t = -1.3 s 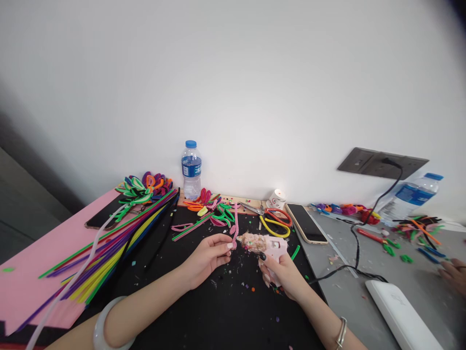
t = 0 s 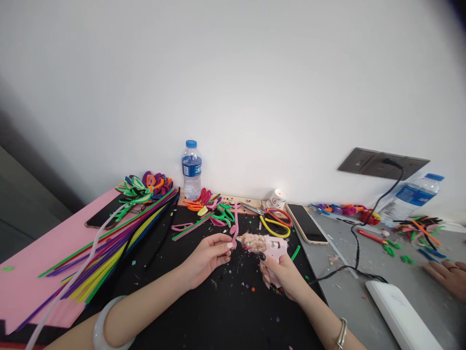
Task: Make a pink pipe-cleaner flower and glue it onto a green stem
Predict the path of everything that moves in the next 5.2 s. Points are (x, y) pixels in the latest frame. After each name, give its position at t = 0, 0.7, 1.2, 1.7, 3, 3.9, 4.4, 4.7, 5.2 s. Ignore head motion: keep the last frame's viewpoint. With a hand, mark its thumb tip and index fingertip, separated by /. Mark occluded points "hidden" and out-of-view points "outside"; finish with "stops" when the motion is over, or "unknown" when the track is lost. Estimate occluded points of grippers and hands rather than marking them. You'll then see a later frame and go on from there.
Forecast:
pale pink hot glue gun: (268, 246) (269, 245) (267, 247) (269, 244) (274, 243) (271, 244) (277, 241) (302, 225) (325, 234)
right hand: (261, 253)/(265, 265) (261, 254)/(265, 265) (259, 255)/(266, 270) (261, 252)/(267, 268) (264, 251)/(269, 267) (261, 253)/(269, 271) (264, 250)/(266, 260) (294, 235)/(292, 230) unknown

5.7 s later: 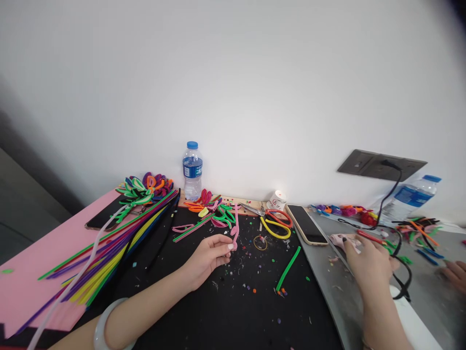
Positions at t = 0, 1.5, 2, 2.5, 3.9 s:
pink pipe cleaner: (237, 227) (253, 257) (252, 258) (245, 250) (240, 257)
pale pink hot glue gun: (345, 241) (351, 250) stops
left hand: (234, 246)/(233, 244) (241, 264)/(238, 257) (242, 265)/(238, 259) (234, 248)/(235, 245) (233, 245)/(234, 240)
right hand: (349, 238)/(351, 236) (258, 243)/(261, 250) (257, 245)/(260, 252) (256, 249)/(253, 253) (247, 256)/(240, 259)

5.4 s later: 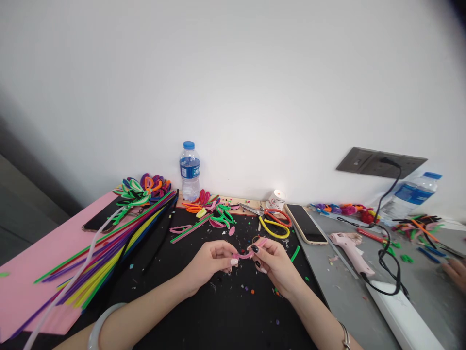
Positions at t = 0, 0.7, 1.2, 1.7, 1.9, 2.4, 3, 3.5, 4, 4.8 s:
left hand: (239, 262)/(238, 257) (240, 263)/(235, 258) (241, 268)/(234, 259) (242, 271)/(234, 260) (242, 270)/(234, 259) (241, 270)/(239, 252) (235, 250)/(236, 247) (234, 248)/(238, 248) (238, 269)/(241, 264) (234, 265)/(236, 264)

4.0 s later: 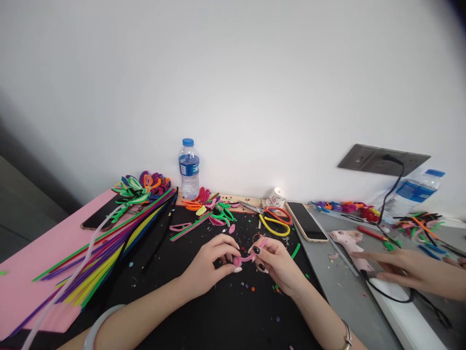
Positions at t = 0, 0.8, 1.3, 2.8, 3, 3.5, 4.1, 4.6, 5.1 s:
pink pipe cleaner: (246, 259) (245, 260) (245, 259) (239, 262) (239, 261) (239, 262) stops
left hand: (238, 267)/(241, 262) (234, 263)/(236, 262) (228, 259)/(233, 264) (230, 261)/(228, 271) (228, 259)/(228, 269) unknown
right hand: (254, 247)/(253, 254) (253, 247)/(252, 254) (253, 249)/(253, 255) (244, 262)/(248, 268) (247, 260)/(249, 263) (244, 262)/(245, 266) stops

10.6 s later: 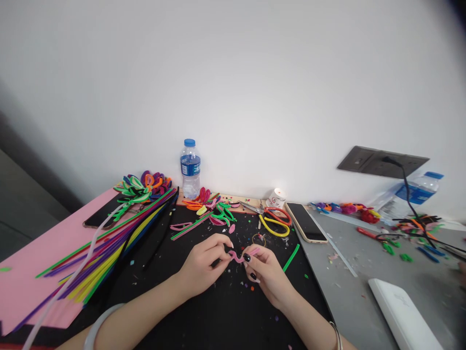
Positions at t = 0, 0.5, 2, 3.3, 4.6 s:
left hand: (227, 257)/(226, 265) (230, 260)/(227, 270) (230, 255)/(233, 258) (235, 252)/(233, 260) (235, 253)/(234, 262)
right hand: (245, 256)/(247, 262) (239, 263)/(241, 269) (251, 250)/(252, 252) (238, 257)/(240, 261) (239, 259)/(239, 261)

